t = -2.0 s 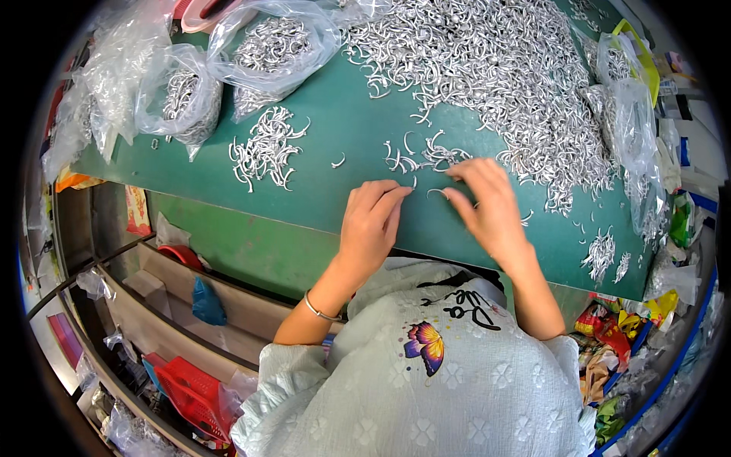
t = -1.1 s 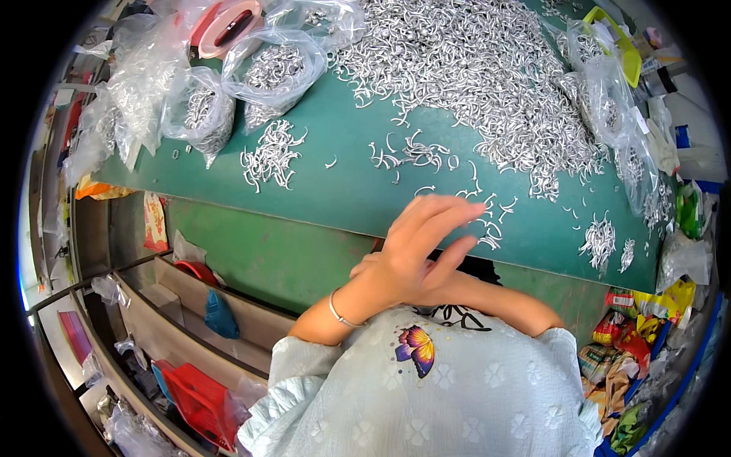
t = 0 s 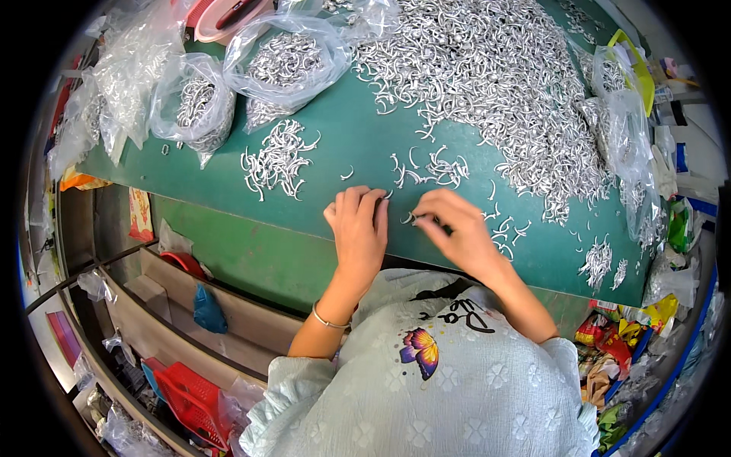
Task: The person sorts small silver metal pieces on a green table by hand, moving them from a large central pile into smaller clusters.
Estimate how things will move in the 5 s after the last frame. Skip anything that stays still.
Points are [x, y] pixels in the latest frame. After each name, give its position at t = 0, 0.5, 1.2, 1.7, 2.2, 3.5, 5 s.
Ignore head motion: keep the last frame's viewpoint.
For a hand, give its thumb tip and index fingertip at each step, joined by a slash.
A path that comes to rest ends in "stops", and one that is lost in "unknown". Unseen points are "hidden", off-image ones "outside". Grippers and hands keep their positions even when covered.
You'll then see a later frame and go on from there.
small bunch of silver metal pieces: hidden hidden [402, 211] [405, 212] [391, 207] [397, 209] [360, 190]
left hand: [386, 205]/[382, 192] [400, 217]/[400, 197] [400, 215]/[403, 201] [404, 221]/[403, 204] [400, 220]/[403, 208] [408, 216]/[403, 203] [381, 201]/[380, 190]
right hand: [425, 218]/[423, 204] [439, 192]/[440, 184] [468, 183]/[472, 174] [414, 222]/[416, 209] [435, 189]/[439, 179] [452, 180]/[449, 168] [437, 183]/[439, 170]

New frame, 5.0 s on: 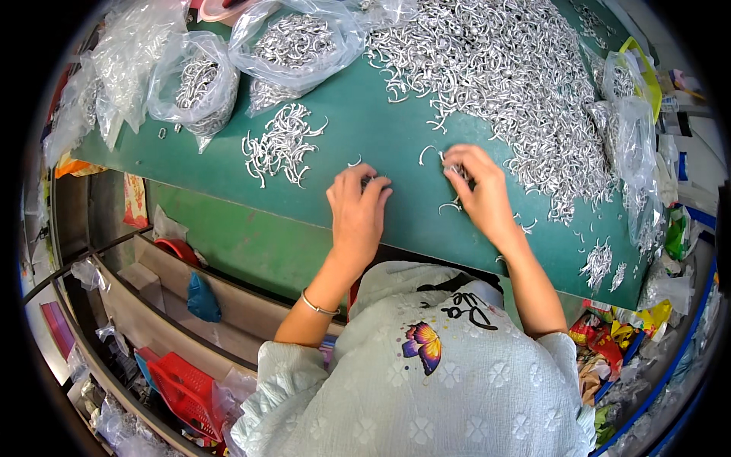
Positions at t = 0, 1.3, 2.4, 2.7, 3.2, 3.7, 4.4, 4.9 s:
small bunch of short silver metal pieces: hidden hidden hidden hidden hidden [441, 180] [445, 218] [445, 224]
left hand: [386, 192]/[386, 181] [413, 214]/[416, 197] [440, 217]/[447, 199] [439, 216]/[447, 199] [441, 213]/[446, 194] [438, 191]/[443, 177] [442, 226]/[445, 210] [439, 237]/[442, 220]
right hand: [445, 176]/[448, 163] [469, 170]/[476, 167] [467, 165]/[468, 160] [458, 165]/[462, 155] [485, 182]/[487, 175] [488, 185]/[492, 182] [470, 186]/[479, 182] [470, 207]/[473, 201]

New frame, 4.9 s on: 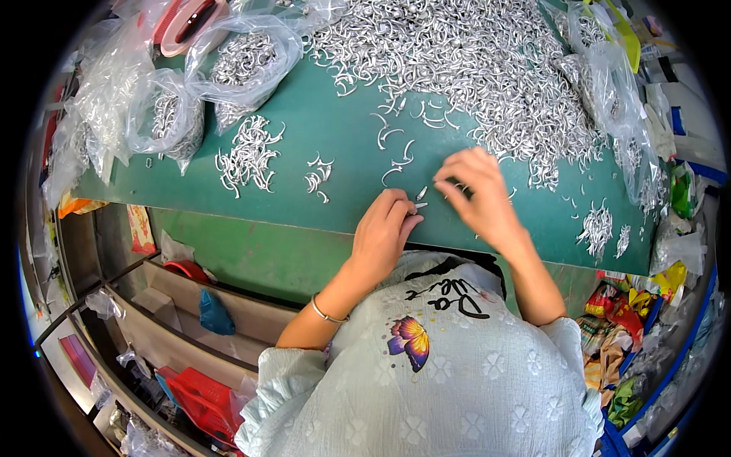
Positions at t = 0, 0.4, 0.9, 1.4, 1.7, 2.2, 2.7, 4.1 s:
small bunch of short silver metal pieces: [418, 207] [421, 204] [426, 206] [428, 206] [429, 207] [432, 207] [438, 207] [407, 234]
left hand: [415, 221]/[414, 204] [414, 217]/[420, 205] [421, 221]/[425, 214] [425, 218]/[430, 201] [428, 216]/[435, 199] [424, 225]/[433, 211] [429, 222]/[439, 207] [409, 231]/[434, 234]
right hand: [440, 186]/[440, 179] [450, 169]/[454, 163] [456, 143]/[458, 134] [477, 166]/[484, 162] [473, 158]/[481, 153] [440, 210]/[443, 203] [461, 189]/[468, 184] [421, 247]/[414, 232]

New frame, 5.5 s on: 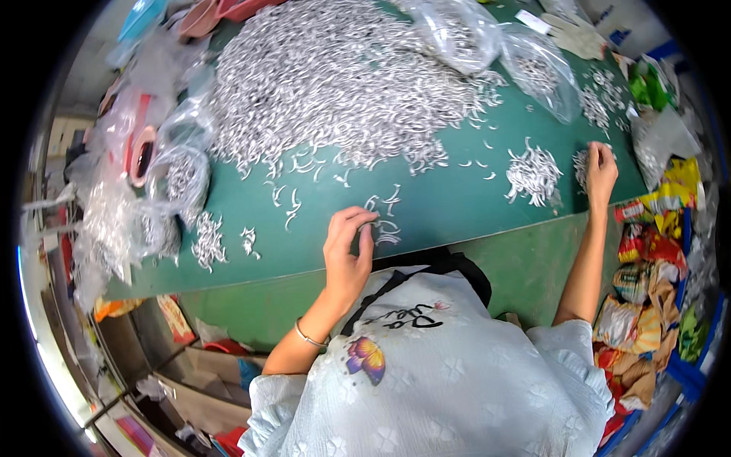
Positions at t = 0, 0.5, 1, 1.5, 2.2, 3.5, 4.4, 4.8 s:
left hand: [366, 228]/[372, 214] [349, 192]/[346, 179] [335, 244]/[331, 236] [342, 255]/[336, 248] [339, 255]/[333, 247] [345, 252]/[342, 238] [346, 249]/[338, 229] [350, 253]/[344, 240]
right hand: [593, 143]/[591, 142] [396, 187]/[391, 174] [341, 224]/[325, 196] [331, 193]/[318, 177] [324, 196]/[315, 190] [330, 190]/[328, 187] [359, 165]/[355, 156] [344, 196]/[341, 190]

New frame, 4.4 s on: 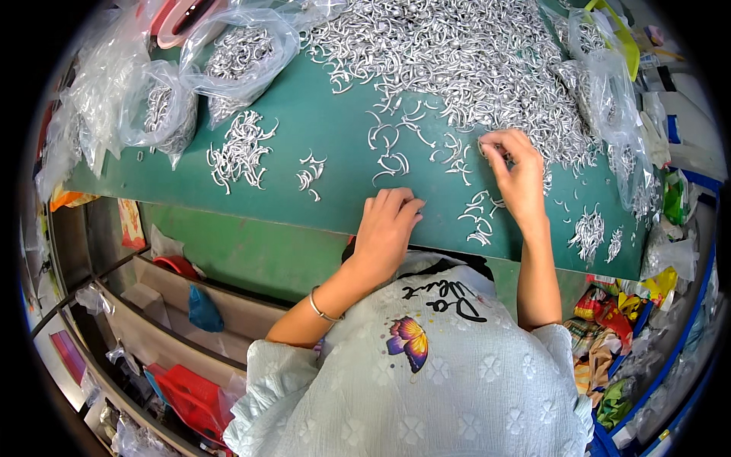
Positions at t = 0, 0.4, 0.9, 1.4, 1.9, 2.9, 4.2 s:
left hand: [416, 223]/[422, 201] [420, 229]/[425, 216] [423, 227]/[432, 207] [425, 229]/[429, 199] [419, 228]/[428, 210] [405, 228]/[417, 213] [358, 204]/[365, 191]
right hand: [479, 150]/[481, 140] [452, 173]/[455, 166] [437, 160]/[443, 153] [464, 165]/[470, 156] [468, 155]/[471, 151] [471, 163]/[474, 153] [475, 158]/[477, 148]

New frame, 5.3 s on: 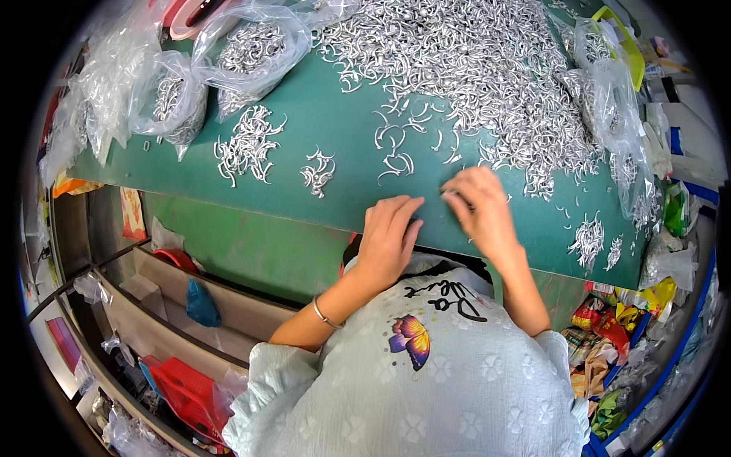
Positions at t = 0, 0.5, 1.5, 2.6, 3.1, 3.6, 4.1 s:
left hand: [416, 226]/[420, 200] [422, 227]/[429, 210] [406, 212]/[413, 198] [358, 200]/[353, 189] [354, 190]/[349, 176] [408, 221]/[412, 198] [408, 223]/[411, 215]
right hand: [447, 197]/[451, 187] [464, 175]/[474, 171] [477, 176]/[479, 174] [392, 195]/[387, 185] [428, 201]/[427, 191] [409, 184]/[412, 158] [462, 146]/[463, 135]

